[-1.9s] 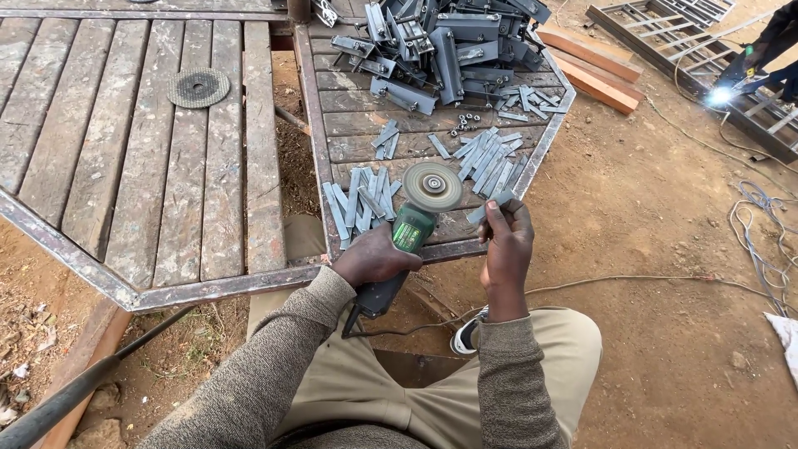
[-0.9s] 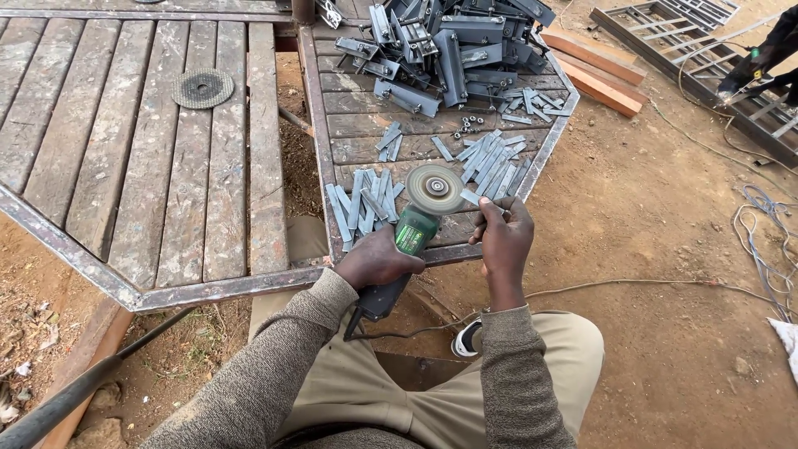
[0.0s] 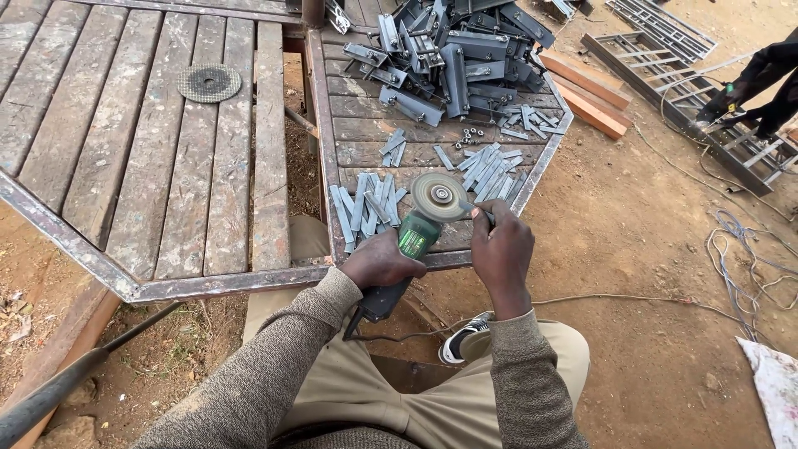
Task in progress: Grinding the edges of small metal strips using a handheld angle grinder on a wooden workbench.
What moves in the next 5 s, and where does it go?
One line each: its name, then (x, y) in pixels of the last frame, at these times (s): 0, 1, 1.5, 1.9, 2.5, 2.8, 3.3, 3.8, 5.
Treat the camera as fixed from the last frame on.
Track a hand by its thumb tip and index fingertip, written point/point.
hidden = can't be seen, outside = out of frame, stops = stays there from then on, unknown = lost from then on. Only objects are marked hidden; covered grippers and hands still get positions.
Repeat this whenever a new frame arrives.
small flat metal strip: (476, 211) (474, 216) (491, 219) (483, 217) (474, 217) (476, 217) (480, 209) (478, 209) (480, 216)
right hand: (480, 213)/(477, 211) (480, 217)/(473, 213) (498, 220)/(494, 218) (490, 213)/(484, 220) (478, 218)/(476, 230) (481, 217)/(479, 228) (481, 207)/(484, 215) (485, 202)/(486, 213) (490, 214)/(486, 210)

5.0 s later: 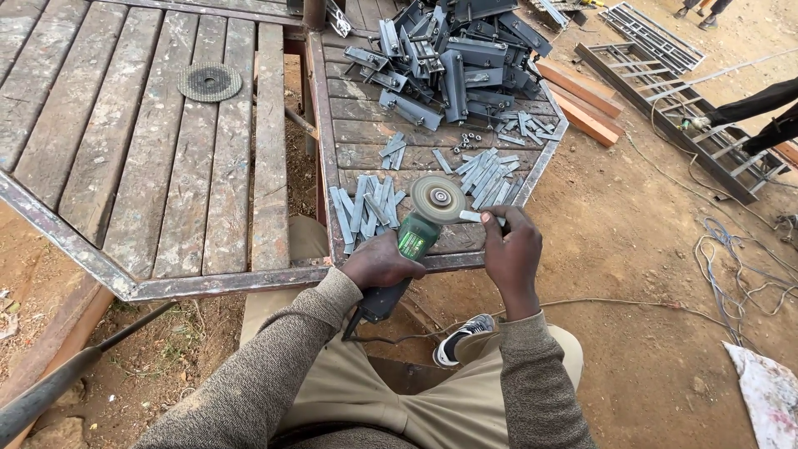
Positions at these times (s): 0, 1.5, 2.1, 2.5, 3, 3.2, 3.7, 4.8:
small flat metal strip: (479, 218) (477, 218) (469, 203) (472, 207) (494, 209) (492, 212) (484, 177) (390, 139)
right hand: (488, 216)/(485, 213) (490, 210)/(483, 210) (474, 190)/(471, 196) (477, 196)/(475, 201) (508, 213)/(500, 211) (504, 215)/(497, 212) (490, 194)/(491, 188) (444, 171)/(447, 169)

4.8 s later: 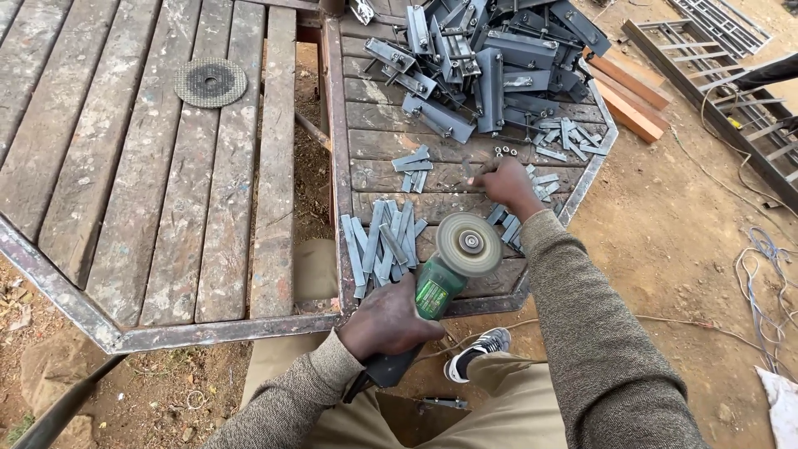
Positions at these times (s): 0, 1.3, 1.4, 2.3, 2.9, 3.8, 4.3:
small flat metal strip: (469, 171) (517, 252) (518, 254) (510, 274) (523, 289) (505, 270) (510, 278)
right hand: (470, 185)/(473, 181) (513, 237)/(519, 245) (510, 238)/(517, 247) (501, 269)/(506, 280) (525, 274)/(524, 282) (514, 262)/(512, 269) (513, 266)/(515, 277)

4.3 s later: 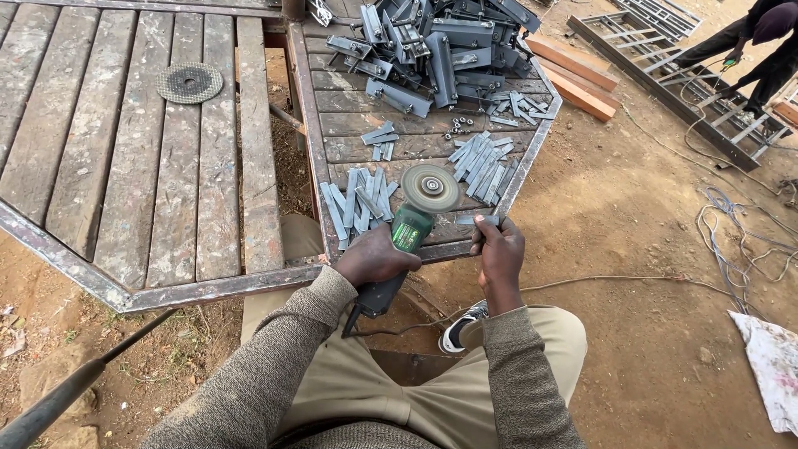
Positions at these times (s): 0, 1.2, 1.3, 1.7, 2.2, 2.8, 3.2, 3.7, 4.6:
small flat metal strip: (475, 220) (472, 208) (473, 217) (479, 210) (479, 207) (471, 214) (479, 207) (493, 206) (470, 211)
right hand: (480, 216)/(483, 225) (479, 209)/(476, 218) (480, 216)/(479, 225) (483, 217)/(480, 214) (485, 214)/(480, 210) (475, 215)/(474, 208) (481, 220)/(483, 207) (491, 213)/(497, 214) (479, 208)/(478, 218)

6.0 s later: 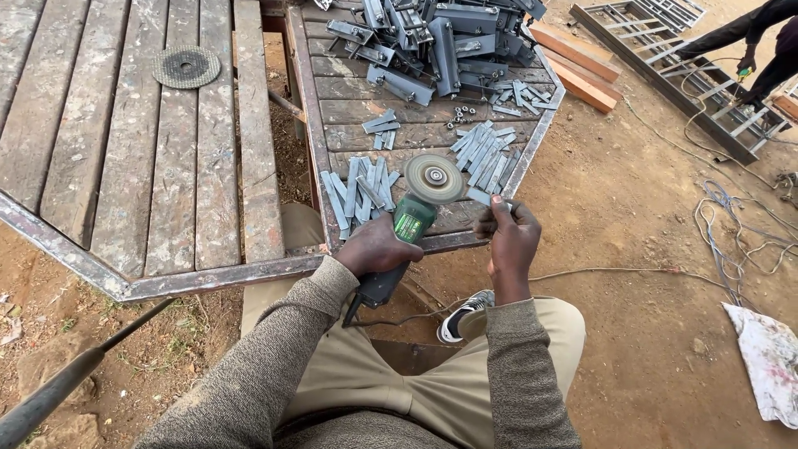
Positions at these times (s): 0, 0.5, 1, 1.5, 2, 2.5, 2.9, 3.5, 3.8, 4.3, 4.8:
small flat metal strip: (486, 200) (474, 200) (467, 198) (477, 203) (476, 196) (468, 207) (469, 205) (475, 197) (472, 198) (473, 191) (468, 200)
right hand: (495, 195)/(492, 206) (468, 208)/(467, 198) (463, 210)/(464, 200) (485, 208)/(482, 202) (480, 195)/(476, 191) (478, 207)/(473, 203) (480, 206)/(477, 202) (487, 193)/(480, 199) (480, 201)/(477, 207) (477, 192)/(476, 195) (474, 200)/(474, 202)

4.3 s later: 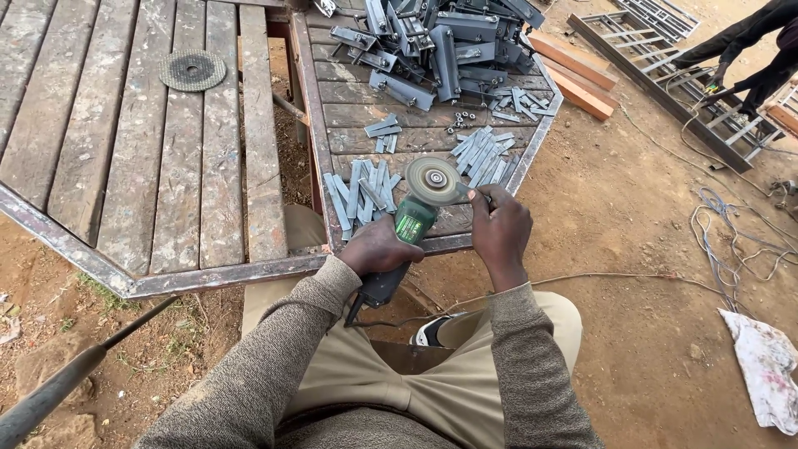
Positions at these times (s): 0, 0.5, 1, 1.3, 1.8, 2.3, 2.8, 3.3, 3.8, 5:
small flat metal strip: (471, 192) (466, 201) (471, 215) (467, 209) (485, 220) (480, 220) (476, 221) (480, 153) (388, 123) (388, 123)
right hand: (475, 192)/(475, 196) (473, 200)/(473, 202) (477, 215)/(478, 224) (472, 212)/(467, 225) (484, 218)/(482, 236) (480, 223)/(476, 236) (483, 228)/(470, 233) (486, 161)/(485, 162) (404, 119)/(401, 109) (474, 159)/(469, 149)

